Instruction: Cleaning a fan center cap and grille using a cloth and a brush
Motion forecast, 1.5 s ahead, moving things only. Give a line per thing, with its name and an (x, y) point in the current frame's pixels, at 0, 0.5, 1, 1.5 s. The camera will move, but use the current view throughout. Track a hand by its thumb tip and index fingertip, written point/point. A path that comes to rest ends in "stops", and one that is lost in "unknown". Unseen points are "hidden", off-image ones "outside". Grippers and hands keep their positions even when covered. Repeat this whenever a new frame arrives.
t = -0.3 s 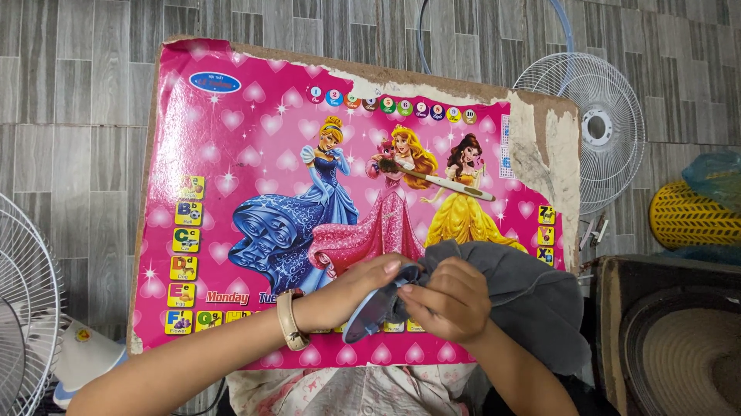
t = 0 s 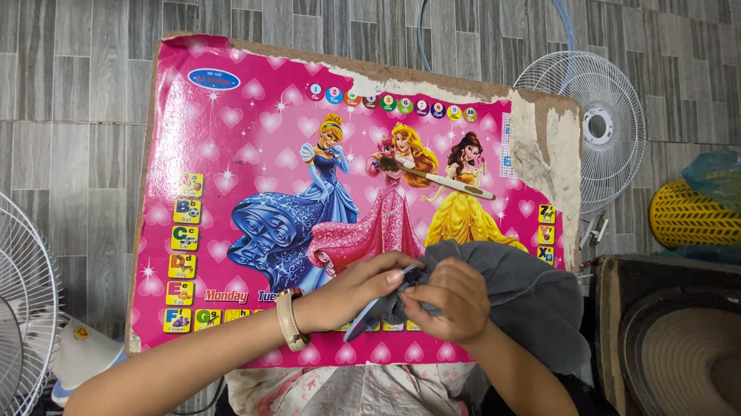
left hand: (400, 275)/(422, 268) (398, 286)/(415, 266) (400, 290)/(417, 271) (383, 261)/(409, 261)
right hand: (405, 289)/(407, 288) (406, 289)/(414, 293) (401, 296)/(413, 297) (399, 302)/(410, 306)

